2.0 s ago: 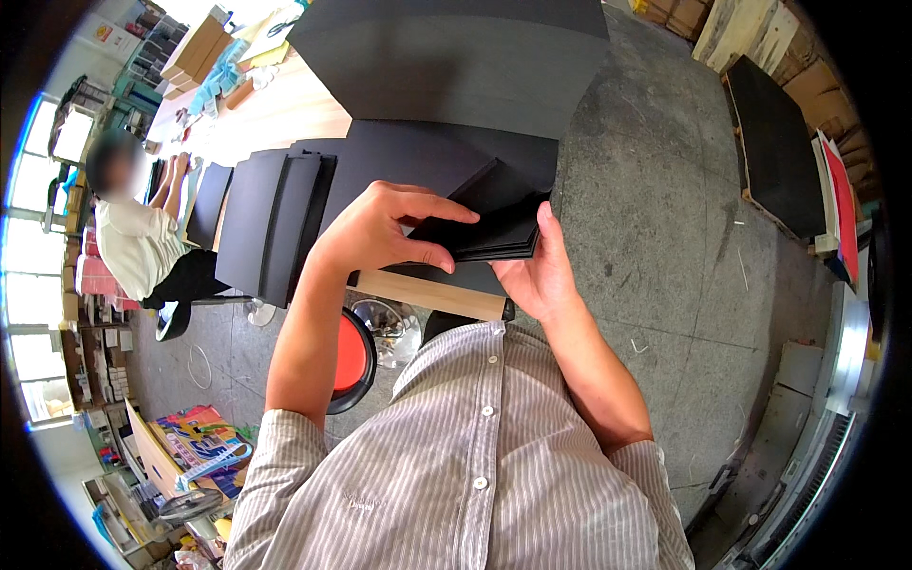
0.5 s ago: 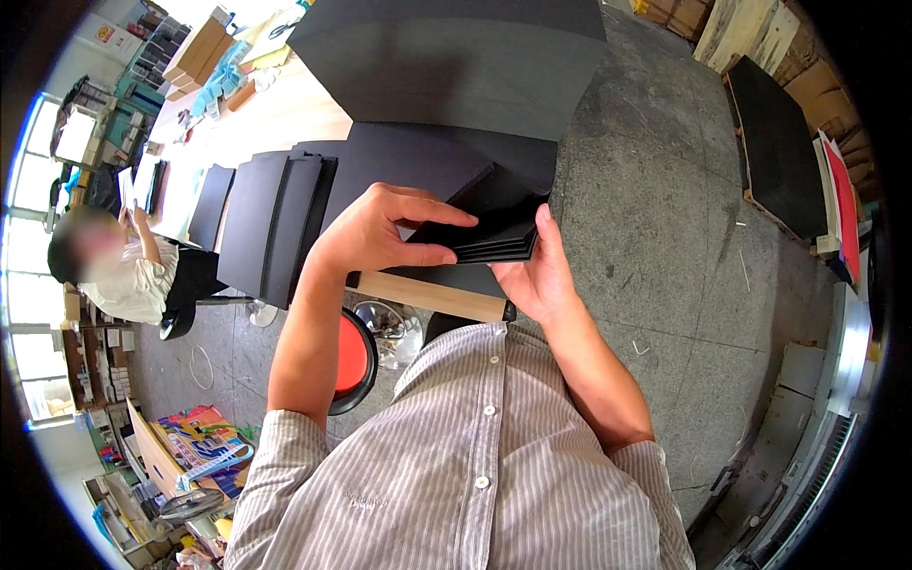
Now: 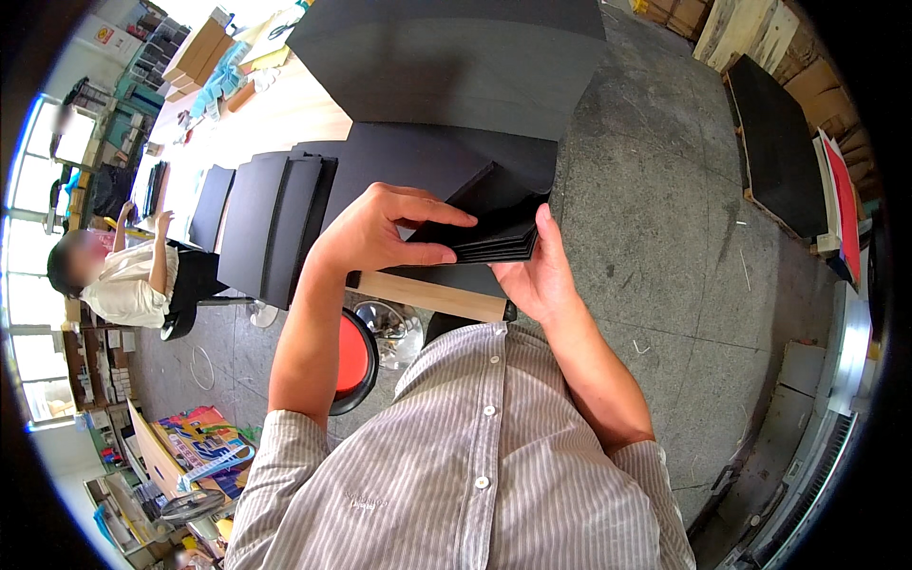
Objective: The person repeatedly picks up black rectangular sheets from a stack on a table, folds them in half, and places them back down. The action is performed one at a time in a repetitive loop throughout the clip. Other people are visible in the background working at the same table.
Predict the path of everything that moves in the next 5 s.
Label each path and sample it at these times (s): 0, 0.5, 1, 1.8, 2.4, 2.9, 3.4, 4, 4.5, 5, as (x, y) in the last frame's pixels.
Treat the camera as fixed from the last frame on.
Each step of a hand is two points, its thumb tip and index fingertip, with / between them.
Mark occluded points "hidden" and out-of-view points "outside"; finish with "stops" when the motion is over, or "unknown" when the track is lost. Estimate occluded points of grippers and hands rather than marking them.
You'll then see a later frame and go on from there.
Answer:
right hand: (548, 202)/(496, 193) (549, 201)/(501, 199) (550, 201)/(501, 201) (535, 218)/(504, 204) (534, 213)/(500, 200) (545, 200)/(493, 189) (549, 202)/(489, 190) stops

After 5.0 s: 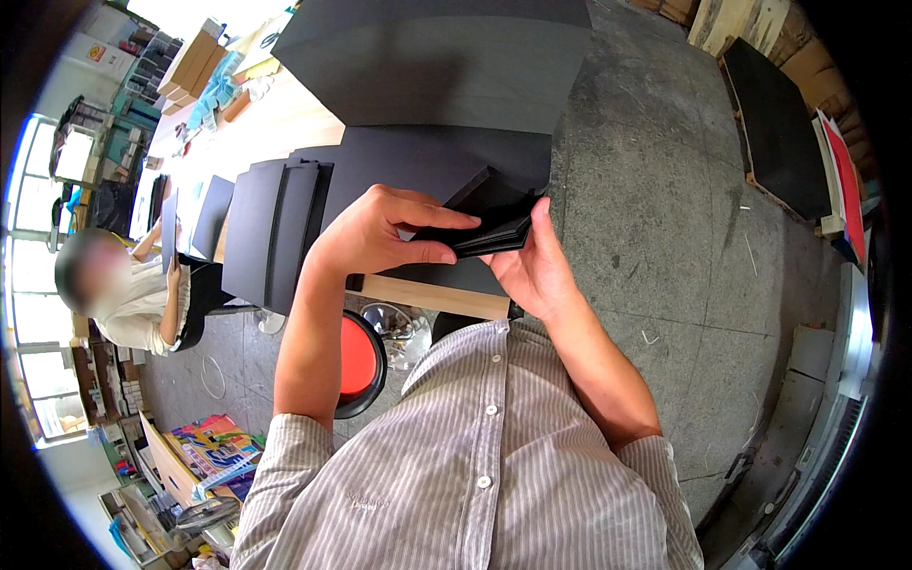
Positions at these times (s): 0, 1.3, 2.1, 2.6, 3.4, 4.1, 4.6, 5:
right hand: (549, 196)/(484, 185) (549, 197)/(486, 186) (542, 197)/(485, 188) (537, 204)/(491, 194) stops

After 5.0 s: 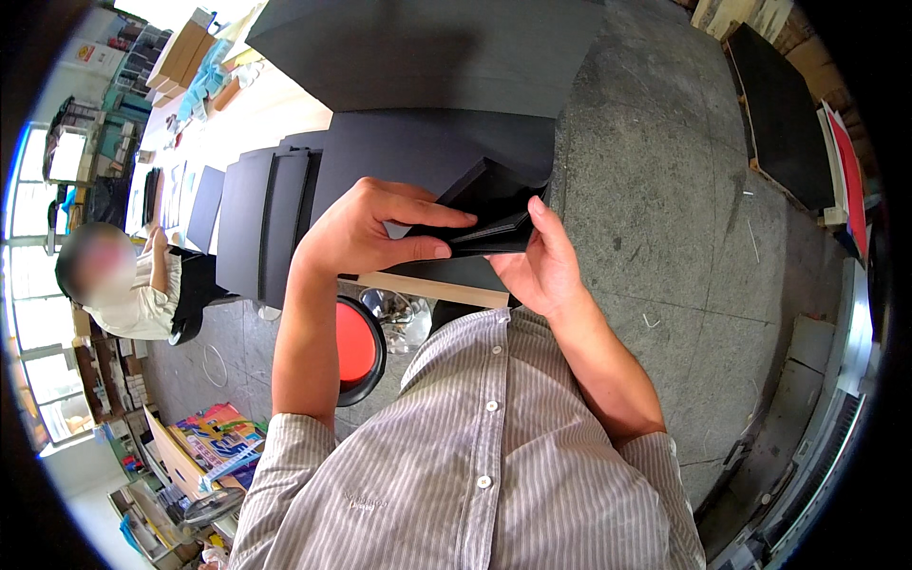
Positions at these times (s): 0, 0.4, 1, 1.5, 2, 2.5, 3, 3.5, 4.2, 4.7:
bunch of black rectangular sheets: (432, 178) (432, 180) (423, 181) (419, 180) (419, 177) (417, 177) (418, 176) (418, 178) (415, 183) (405, 184)
left hand: (444, 255)/(465, 222) (445, 259)/(465, 222) (448, 251)/(470, 220) (452, 260)/(479, 224) (450, 249)/(479, 222) (449, 248)/(479, 220) (449, 250)/(478, 218) (450, 257)/(480, 219) (446, 242)/(490, 202) (453, 232)/(458, 204)
right hand: (536, 198)/(490, 187) (537, 201)/(493, 189) (547, 204)/(504, 184) (559, 197)/(510, 186) (563, 200)/(516, 189) (559, 201)/(516, 191) (556, 202)/(514, 189) (556, 202)/(511, 182) (542, 196)/(498, 183) (578, 185)/(537, 226)

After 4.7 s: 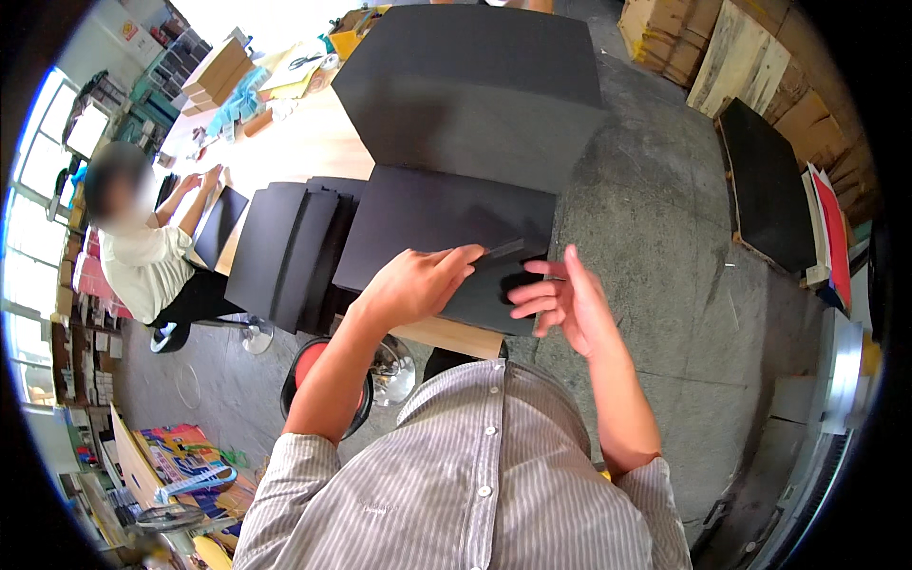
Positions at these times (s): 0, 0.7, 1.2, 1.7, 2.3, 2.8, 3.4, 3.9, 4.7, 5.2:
bunch of black rectangular sheets: (435, 231) (443, 252) (466, 249) (263, 255) (274, 251) (281, 247) stops
left hand: (467, 275)/(474, 253) (348, 259)/(339, 222) (372, 313)/(364, 287) (263, 310)/(256, 302) (286, 313)/(289, 306) (274, 318)/(286, 323) (472, 333)/(486, 297) (475, 311)/(482, 292) (473, 284)/(482, 272) (467, 296)/(481, 271)
right hand: (569, 245)/(534, 278) (560, 298)/(556, 284) (587, 274)/(586, 250) (558, 227)/(545, 229) (547, 274)/(537, 277) (580, 285)/(568, 287) (563, 303)/(562, 290) (574, 312)/(565, 303) (556, 263)/(525, 294) (554, 268)/(524, 283)

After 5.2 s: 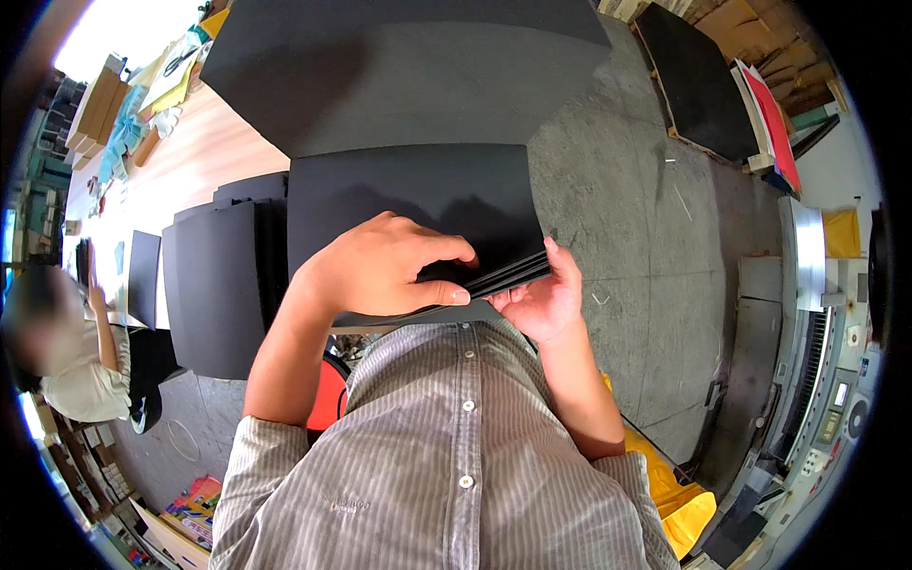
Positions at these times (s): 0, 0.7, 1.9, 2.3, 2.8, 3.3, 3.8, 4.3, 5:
right hand: (544, 232)/(518, 261) (541, 237)/(509, 243) (548, 247)/(519, 248) (549, 250)/(517, 247) (548, 246)/(512, 248) (544, 236)/(512, 246) unknown

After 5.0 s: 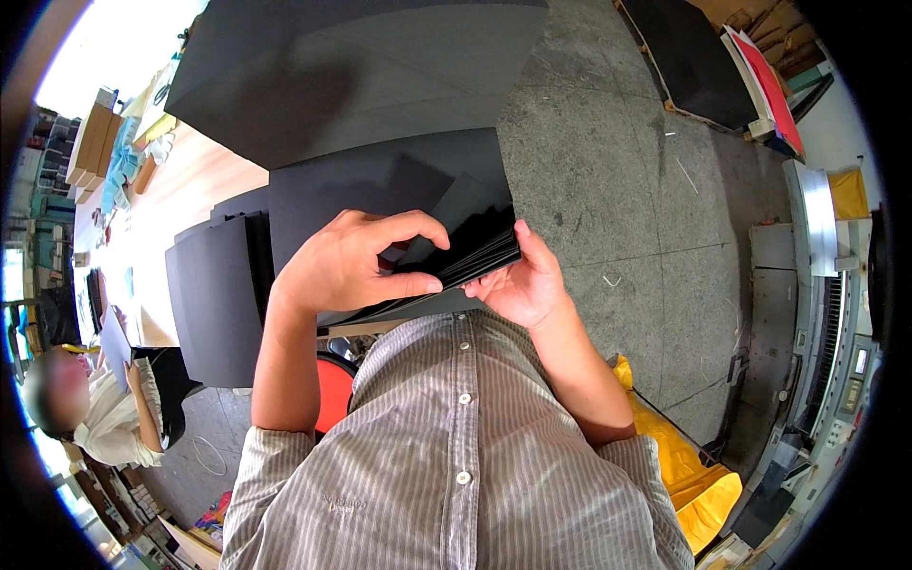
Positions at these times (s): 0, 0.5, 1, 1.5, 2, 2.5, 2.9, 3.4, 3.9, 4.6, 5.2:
left hand: (431, 287)/(433, 246) (431, 287)/(434, 246) (429, 282)/(432, 246) (429, 284)/(432, 246) (430, 282)/(431, 246) (431, 283)/(433, 249) (417, 264)/(431, 229) (448, 303)/(454, 253) (443, 295)/(449, 249) stops

